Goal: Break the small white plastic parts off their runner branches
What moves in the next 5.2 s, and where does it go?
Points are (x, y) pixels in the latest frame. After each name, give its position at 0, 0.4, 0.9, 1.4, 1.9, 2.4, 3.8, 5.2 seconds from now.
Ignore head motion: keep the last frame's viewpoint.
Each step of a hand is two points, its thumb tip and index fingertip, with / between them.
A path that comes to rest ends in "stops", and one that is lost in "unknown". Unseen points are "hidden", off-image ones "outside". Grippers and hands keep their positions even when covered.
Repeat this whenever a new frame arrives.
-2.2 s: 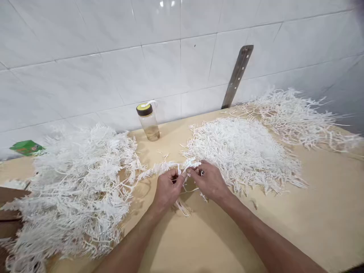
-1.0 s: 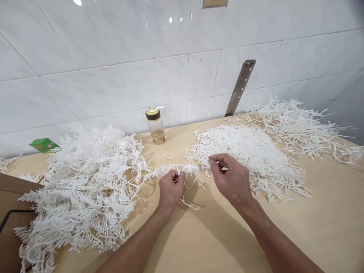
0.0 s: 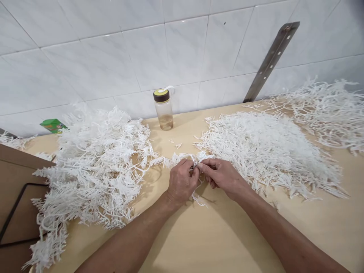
left hand: (194, 167)/(193, 175) (196, 164)/(196, 172) (193, 163)/(190, 171) (196, 164)/(190, 172) (195, 160)/(189, 170) (195, 157)/(189, 168) (202, 162)/(197, 170) (195, 163)/(191, 172)
right hand: (198, 165)/(199, 173) (199, 164)/(204, 172) (197, 163)/(205, 174) (202, 163)/(208, 174) (218, 153)/(219, 155) (213, 160)/(208, 158) (202, 159)/(203, 168) (200, 164)/(201, 169)

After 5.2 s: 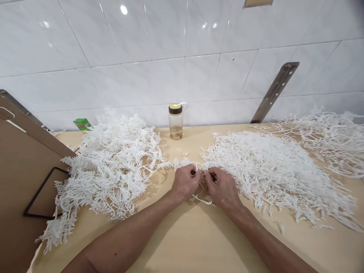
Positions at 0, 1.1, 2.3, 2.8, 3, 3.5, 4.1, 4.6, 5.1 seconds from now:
left hand: (201, 171)/(196, 179) (201, 169)/(197, 176) (199, 168)/(193, 176) (202, 165)/(196, 173) (202, 165)/(197, 173) (201, 163)/(197, 171) (206, 167)/(201, 175) (205, 170)/(202, 174) (200, 172)/(201, 175)
right hand: (205, 172)/(206, 178) (206, 170)/(212, 178) (205, 174)/(207, 177) (233, 163)/(235, 163) (238, 162)/(236, 157) (205, 173)/(198, 171) (206, 173)/(205, 176) stops

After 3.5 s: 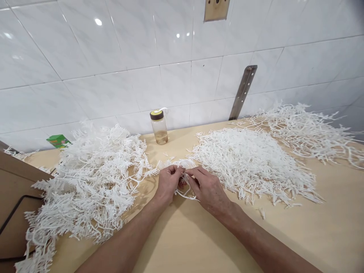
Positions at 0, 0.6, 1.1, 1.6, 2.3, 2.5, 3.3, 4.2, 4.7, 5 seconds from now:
left hand: (186, 166)/(183, 175) (190, 169)/(187, 178) (190, 173)/(188, 176) (187, 175)/(188, 178) (184, 172)/(182, 177) (184, 171)/(183, 177) (190, 174)/(187, 179) stops
right hand: (190, 176)/(184, 174) (192, 175)/(192, 178) (194, 173)/(196, 180) (194, 175)/(194, 179) (193, 174)/(189, 175) (191, 176)/(185, 175) (195, 174)/(197, 182) (219, 160)/(217, 155) (192, 176)/(187, 175) (191, 175)/(187, 175)

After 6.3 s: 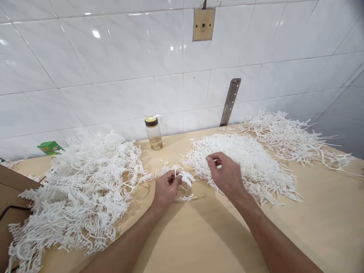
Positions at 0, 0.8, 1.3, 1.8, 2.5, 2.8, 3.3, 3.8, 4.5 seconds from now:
white plastic runner branch: (182, 180) (185, 179) (184, 178) (186, 187) (191, 198) (191, 197) (185, 196) (185, 202) (182, 204)
left hand: (183, 175)/(182, 177) (185, 177)/(178, 175) (174, 174)/(176, 171) (178, 176)/(188, 170) (182, 179)/(188, 173) (178, 177)/(187, 175) (187, 180)/(185, 177) (185, 181)/(181, 181) (182, 180)/(181, 182)
right hand: (208, 159)/(208, 161) (196, 167)/(195, 169) (195, 170)/(189, 168) (191, 174)/(186, 174) (188, 176)/(187, 169) (187, 178)/(186, 174) (187, 176)/(188, 174) (186, 181)/(189, 178) (191, 174)/(189, 171)

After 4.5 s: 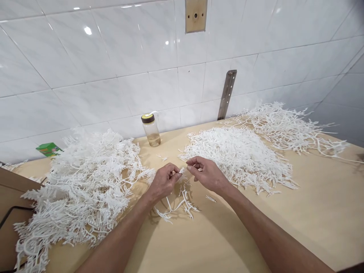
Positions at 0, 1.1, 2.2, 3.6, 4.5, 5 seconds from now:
right hand: (189, 168)/(187, 165) (188, 168)/(187, 174) (186, 170)/(185, 173) (200, 164)/(196, 167) (187, 170)/(185, 173) (186, 169)/(184, 172)

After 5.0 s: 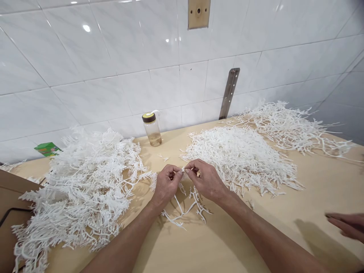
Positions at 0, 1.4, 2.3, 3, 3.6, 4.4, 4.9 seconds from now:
right hand: (189, 170)/(187, 172) (201, 161)/(197, 157) (184, 170)/(182, 172) (184, 171)/(187, 176) (185, 172)/(185, 176) (192, 167)/(191, 171) (186, 168)/(184, 170)

